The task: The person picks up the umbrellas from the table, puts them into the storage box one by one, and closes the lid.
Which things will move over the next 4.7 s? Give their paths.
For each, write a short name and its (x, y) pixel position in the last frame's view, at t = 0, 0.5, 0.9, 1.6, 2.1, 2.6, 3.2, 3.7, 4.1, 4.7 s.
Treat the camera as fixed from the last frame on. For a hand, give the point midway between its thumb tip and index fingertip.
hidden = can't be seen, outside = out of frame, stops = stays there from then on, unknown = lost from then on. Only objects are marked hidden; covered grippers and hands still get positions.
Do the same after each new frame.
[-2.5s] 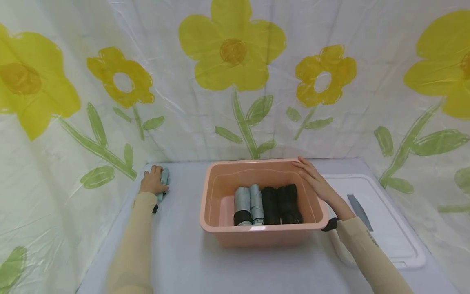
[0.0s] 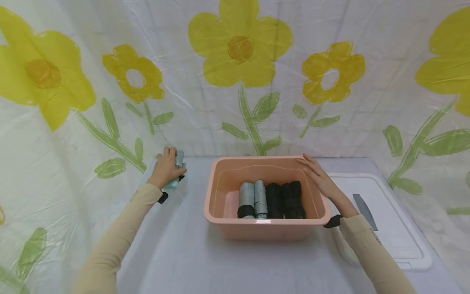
light blue folded umbrella: (176, 170) (185, 167) (194, 163) (214, 166) (226, 176) (231, 182) (234, 185) (233, 195) (232, 197) (232, 202)
left hand: (177, 163) (186, 158) (197, 154) (218, 156) (230, 167) (237, 172) (240, 176) (240, 186) (239, 189) (239, 192)

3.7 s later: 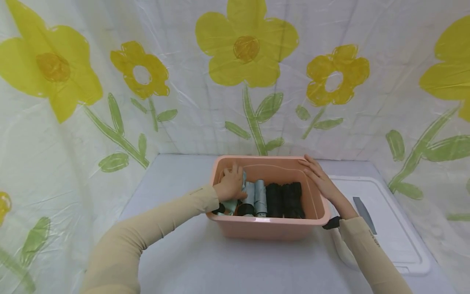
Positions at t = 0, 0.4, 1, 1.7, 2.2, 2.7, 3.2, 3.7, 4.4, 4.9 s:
light blue folded umbrella: (234, 193) (234, 196) (233, 200) stops
left hand: (241, 185) (241, 187) (240, 191) (238, 192) (238, 194) (239, 193) (238, 187) (241, 176) (231, 170) (224, 170)

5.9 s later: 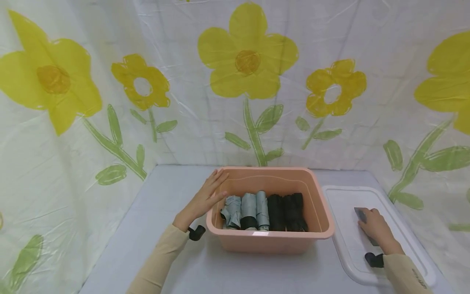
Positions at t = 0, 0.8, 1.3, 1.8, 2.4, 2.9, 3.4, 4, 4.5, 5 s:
white box lid with gray handle: (373, 231) (368, 223) (367, 212) (366, 204) (365, 194) (355, 188) (346, 191) (336, 191) (331, 194) (323, 197)
left hand: (224, 183) (222, 183) (216, 183) stops
right hand: (358, 216) (359, 208) (359, 196) (358, 187) (356, 177) (345, 172) (334, 175) (321, 180) (314, 185) (308, 190)

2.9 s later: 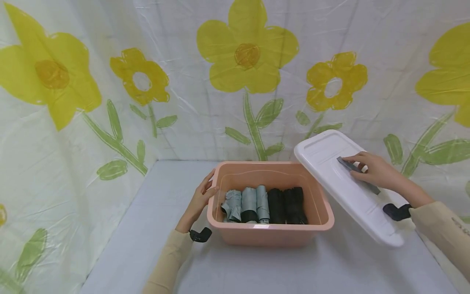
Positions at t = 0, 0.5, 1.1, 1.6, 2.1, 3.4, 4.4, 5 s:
white box lid with gray handle: (355, 183) (345, 185) (336, 186) (330, 189) (322, 191) (304, 192) (279, 191) (269, 191)
right hand: (345, 167) (334, 170) (320, 175) (314, 180) (307, 185) (288, 188) (264, 188) (253, 188)

